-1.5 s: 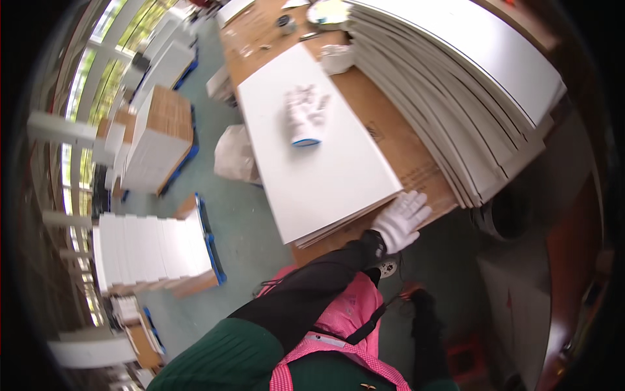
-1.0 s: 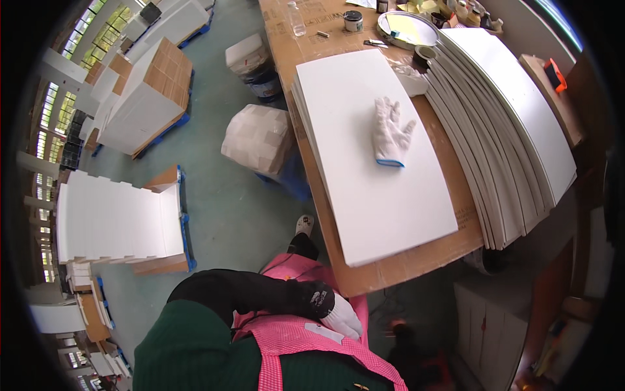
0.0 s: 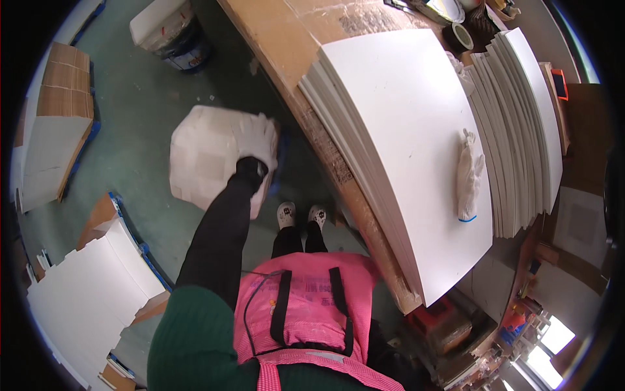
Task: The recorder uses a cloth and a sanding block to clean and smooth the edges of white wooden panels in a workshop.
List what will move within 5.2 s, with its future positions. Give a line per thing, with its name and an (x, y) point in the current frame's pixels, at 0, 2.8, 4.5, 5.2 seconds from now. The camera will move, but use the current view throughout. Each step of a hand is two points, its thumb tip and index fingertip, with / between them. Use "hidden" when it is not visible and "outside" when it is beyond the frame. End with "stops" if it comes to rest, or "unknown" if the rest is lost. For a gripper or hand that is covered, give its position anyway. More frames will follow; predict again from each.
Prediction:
left hand: (273, 156)/(270, 119) (472, 227)/(480, 203) (291, 300)/(299, 303) (278, 311)/(287, 325)

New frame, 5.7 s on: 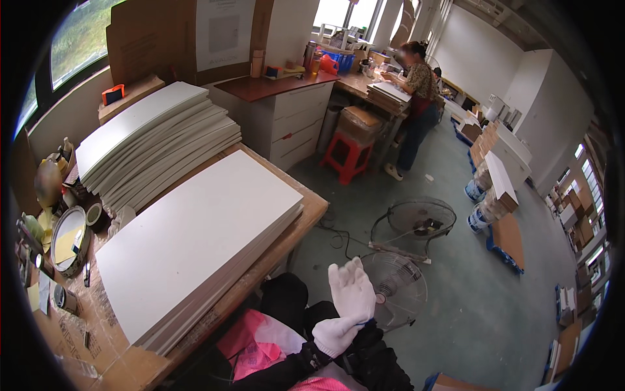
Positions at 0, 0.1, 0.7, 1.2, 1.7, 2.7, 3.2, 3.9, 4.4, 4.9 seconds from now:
white wiping cloth: (121, 219) (121, 219) (121, 219) (121, 219) (121, 219) (121, 219) (78, 195) (198, 214) (185, 249) (136, 279)
white wooden panel: (198, 235) (198, 235) (198, 235) (198, 235) (198, 235) (194, 254) (196, 252) (161, 249) (167, 248) (181, 236)
left hand: (360, 326)/(362, 316) (359, 326)/(362, 317) (349, 317)/(355, 312) (347, 321)/(353, 313) (119, 318)/(96, 310) (104, 228)/(102, 215) (72, 205)/(75, 204) (106, 342)/(88, 327) (162, 348)/(134, 334) (154, 341)/(133, 327)
right hand: (369, 271)/(356, 262) (376, 276)/(360, 268) (376, 250)/(338, 231) (341, 253)/(328, 240) (306, 190)/(314, 178) (293, 184)/(297, 186) (293, 186)/(296, 186) (201, 200)/(191, 194) (185, 274)/(178, 258) (139, 292)/(132, 286)

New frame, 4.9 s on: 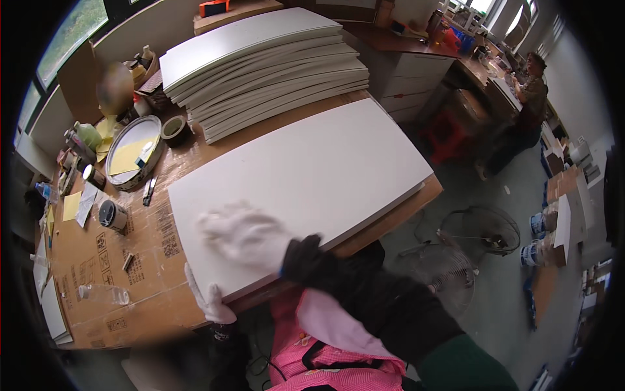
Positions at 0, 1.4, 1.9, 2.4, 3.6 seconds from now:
white wiping cloth: (223, 227) (130, 269) (191, 263) (302, 198) (155, 194)
white wooden panel: (298, 186) (251, 192) (259, 199) (251, 209) (259, 182)
left hand: (212, 287)/(188, 264) (211, 297)/(187, 274) (205, 296)/(190, 273) (201, 295)/(182, 274) (212, 297)/(192, 276)
right hand: (218, 239)/(209, 230) (168, 265)/(155, 265) (218, 274)/(207, 267) (325, 214)/(314, 197) (182, 186)/(167, 192)

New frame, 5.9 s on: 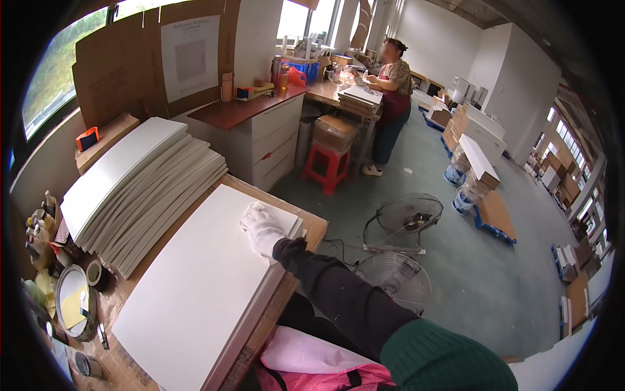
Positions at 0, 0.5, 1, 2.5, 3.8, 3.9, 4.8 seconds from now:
white wiping cloth: (253, 215) (177, 388) (244, 239) (286, 229) (297, 230) (295, 231) (177, 354)
left hand: outside/(158, 388) outside outside outside outside outside outside
right hand: (246, 232)/(243, 227) outside (241, 256)/(238, 249) (277, 208)/(282, 209) (287, 213)/(286, 219) (286, 213)/(285, 219) (195, 370)/(181, 357)

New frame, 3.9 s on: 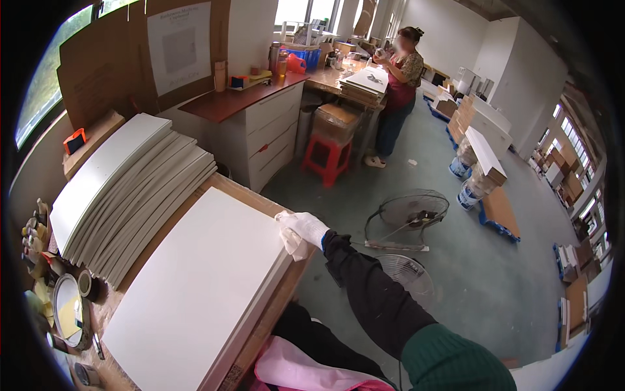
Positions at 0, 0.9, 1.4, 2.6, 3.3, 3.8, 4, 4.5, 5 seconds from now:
white wiping cloth: (291, 239) (167, 372) (304, 238) (261, 237) (231, 215) (141, 320) (120, 356) (239, 208) (240, 209)
white wooden panel: (193, 288) (195, 294) (196, 300) (192, 307) (184, 318) (182, 304) (184, 302) (195, 311) (192, 315)
right hand: (280, 219)/(279, 225) (186, 388)/(171, 374) (293, 207)/(296, 203) (245, 212)/(242, 204) (215, 195)/(217, 190) (145, 323)/(127, 303) (129, 361)/(123, 351) (224, 194)/(223, 184) (229, 206)/(220, 196)

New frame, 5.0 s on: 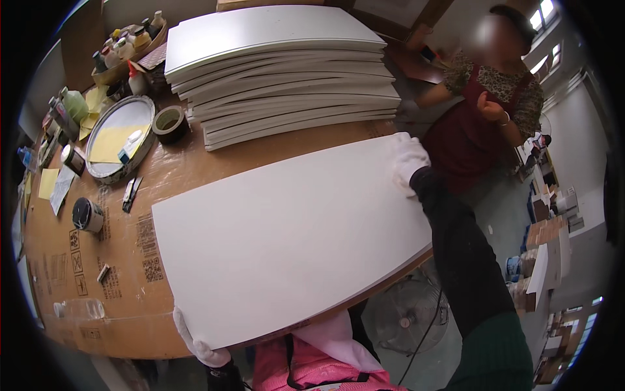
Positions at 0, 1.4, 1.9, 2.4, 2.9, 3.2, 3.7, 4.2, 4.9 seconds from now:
white wiping cloth: (400, 174) (379, 190) (355, 189) (156, 227) (226, 343) (350, 264) (184, 338) (429, 235) (422, 244)
white wooden panel: (291, 238) (278, 244) (279, 245) (273, 238) (273, 259) (266, 256) (276, 255) (295, 246) (304, 230)
left hand: (194, 345)/(173, 311) (191, 345)/(170, 311) (196, 340)/(176, 307) (195, 342)/(173, 305) (208, 351)/(183, 311) (191, 345)/(179, 299) (182, 339)/(180, 303) (193, 332)/(178, 298) (180, 330)/(171, 294)
right hand: (394, 163)/(389, 147) (370, 164)/(363, 150) (345, 165)/(345, 149) (171, 245)/(164, 232) (238, 363)/(226, 360) (340, 239)/(332, 219) (210, 350)/(188, 338) (435, 207)/(433, 198) (432, 219)/(430, 214)

